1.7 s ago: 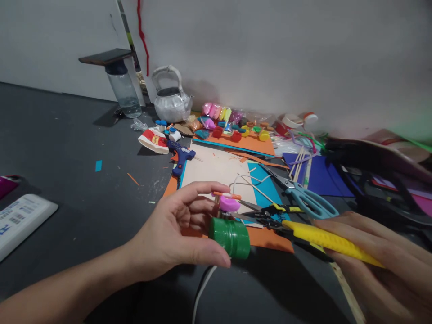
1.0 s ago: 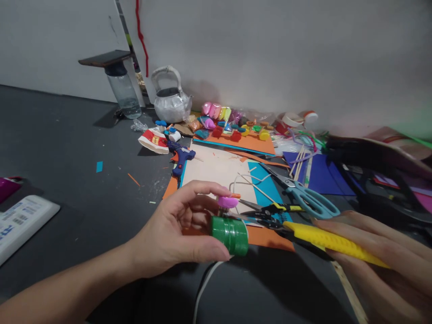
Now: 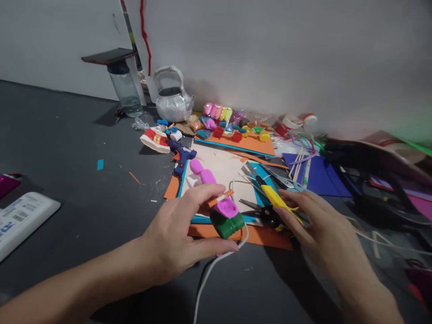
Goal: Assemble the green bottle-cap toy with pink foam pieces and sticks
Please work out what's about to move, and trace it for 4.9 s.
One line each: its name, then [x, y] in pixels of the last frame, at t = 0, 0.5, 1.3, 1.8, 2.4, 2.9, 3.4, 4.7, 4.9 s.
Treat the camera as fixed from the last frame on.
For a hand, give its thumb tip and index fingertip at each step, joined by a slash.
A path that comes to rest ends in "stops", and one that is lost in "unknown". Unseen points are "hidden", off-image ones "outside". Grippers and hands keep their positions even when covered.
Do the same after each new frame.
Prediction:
green bottle-cap toy with sticks and pink pieces: [221, 207] [223, 211] [219, 207] [220, 208] [217, 208] [235, 223] [231, 230] [239, 236] [240, 235]
yellow utility knife: [271, 193] [262, 182] stops
pink foam piece: [208, 178] [206, 187] [201, 185] [202, 185] [201, 180] [230, 192] [235, 201] [245, 207] [245, 205]
left hand: [232, 250]/[226, 189] [231, 243]/[231, 194] [227, 234]/[227, 187] [226, 234]/[227, 188] [228, 238]/[220, 185] [237, 259]/[233, 207] [225, 256]/[244, 208] [239, 270]/[241, 205] [239, 270]/[241, 206]
right hand: [277, 210]/[277, 197] [217, 221]/[230, 201] [219, 207]/[224, 205] [222, 208]/[223, 207] [229, 209]/[233, 198] [246, 214]/[246, 211] [242, 224]/[241, 228] [251, 229]/[248, 227] [256, 230]/[247, 223]

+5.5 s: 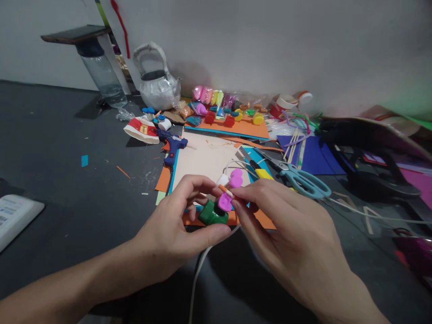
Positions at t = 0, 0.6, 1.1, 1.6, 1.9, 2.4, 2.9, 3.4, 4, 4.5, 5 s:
green bottle-cap toy with sticks and pink pieces: [221, 202] [224, 216] [221, 207] [212, 181] [222, 204] [225, 205] [224, 201] [210, 202] [214, 195] [207, 206] [207, 206]
pink foam piece: [235, 183] [209, 185] [209, 185] [236, 183] [255, 181] [290, 178] [277, 191] [249, 180] [213, 200] [216, 198] [227, 179]
left hand: [231, 226]/[216, 190] [227, 222]/[229, 207] [222, 212]/[224, 197] [213, 203]/[211, 175] [222, 229]/[223, 194] [223, 230]/[225, 195] [225, 222]/[224, 191] [213, 220]/[222, 197] [220, 207]/[220, 193] [215, 196]/[215, 193] [207, 181]/[207, 177]
right hand: [236, 206]/[231, 202] [239, 218]/[220, 202] [266, 190]/[262, 173] [227, 179]/[225, 176] [207, 180]/[207, 169] [274, 179]/[289, 169] [270, 196]/[280, 189] [248, 181]/[249, 181] [224, 207]/[216, 201] [219, 208]/[221, 202] [226, 183]/[224, 176]

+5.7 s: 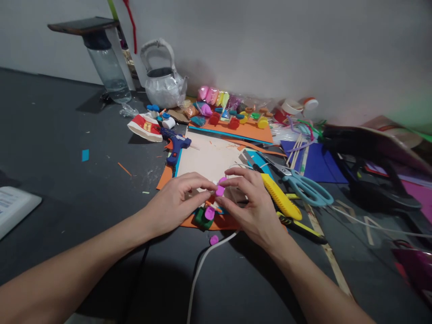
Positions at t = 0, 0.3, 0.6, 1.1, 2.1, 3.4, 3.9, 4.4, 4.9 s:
left hand: [212, 193]/[220, 193] [213, 193]/[221, 193] [213, 194]/[222, 195] [214, 195]/[223, 196] [217, 199]/[227, 195] [217, 202]/[228, 196] [215, 202]/[229, 197] [217, 199]/[225, 194] [216, 200]/[226, 196]
right hand: [218, 195]/[220, 186] [217, 196]/[220, 186] [221, 193]/[219, 187] [223, 193]/[218, 186] [223, 192]/[221, 192] [225, 189]/[223, 203] [223, 189]/[222, 204] [227, 188]/[229, 203] [223, 190]/[223, 205]

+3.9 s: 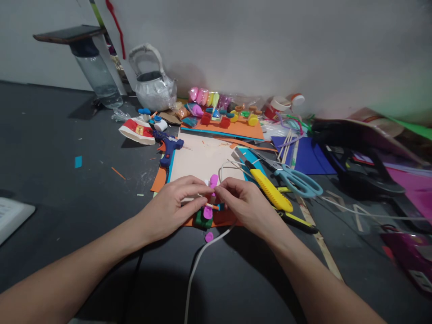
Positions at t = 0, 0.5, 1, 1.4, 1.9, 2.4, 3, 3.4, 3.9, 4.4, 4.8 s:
green bottle-cap toy with sticks and pink pieces: [207, 208] [207, 208] [207, 208] [207, 208] [207, 207] [202, 202] [197, 202] [195, 204] [202, 208] [205, 206] [205, 205]
pink foam piece: [213, 192] [213, 190] [212, 191] [212, 189] [211, 189] [208, 187] [203, 190] [204, 191] [208, 191] stops
left hand: [206, 199]/[220, 194] [207, 196]/[215, 191] [207, 197]/[216, 193] [205, 192]/[206, 191] [205, 203]/[197, 210] [198, 203]/[188, 210] [188, 207]/[181, 211] [189, 200]/[181, 205] [195, 228]/[205, 209] [205, 228]/[209, 209] [204, 226]/[206, 211]
right hand: [213, 186]/[214, 201] [217, 185]/[220, 199] [213, 187]/[215, 202] [225, 183]/[228, 195] [211, 206]/[215, 214] [204, 201]/[209, 214] [196, 206]/[201, 220] [198, 204]/[202, 218] [204, 207]/[208, 215] [215, 215]/[212, 210] [207, 217]/[206, 217]

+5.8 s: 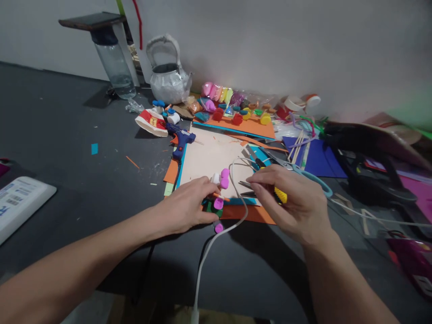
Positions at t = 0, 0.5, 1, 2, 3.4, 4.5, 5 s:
left hand: [218, 214]/[221, 200] [218, 204]/[224, 197] [216, 204]/[220, 201] [216, 205]/[224, 198] [222, 198]/[227, 199] [218, 197]/[229, 198] [222, 208]/[227, 198]
right hand: [252, 186]/[246, 187] [227, 205]/[224, 193] [226, 203]/[221, 201] [221, 204]/[220, 203] [231, 203]/[228, 201] [226, 201]/[229, 206] [226, 204]/[228, 205]

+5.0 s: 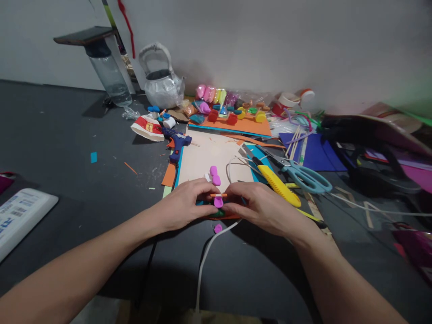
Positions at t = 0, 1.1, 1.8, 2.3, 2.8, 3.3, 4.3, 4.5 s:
green bottle-cap toy with sticks and pink pieces: [217, 196] [216, 200] [216, 200] [218, 200] [217, 200] [217, 201] [209, 180] [208, 180]
pink foam piece: [216, 180] [217, 183] [217, 183] [218, 183] [218, 183] [217, 184] [210, 164] [209, 164]
left hand: [218, 208]/[223, 198] [214, 207]/[225, 199] [217, 200]/[224, 201] [220, 210]/[225, 200] [218, 211]/[223, 200] [216, 213]/[220, 199] [207, 199]/[208, 180] [208, 195]/[206, 178]
right hand: [223, 204]/[225, 205] [224, 200]/[223, 204] [222, 202]/[222, 206] [227, 199]/[225, 203] [226, 203]/[228, 206] [226, 207]/[227, 208] [221, 210]/[224, 216] [219, 225]/[225, 227]

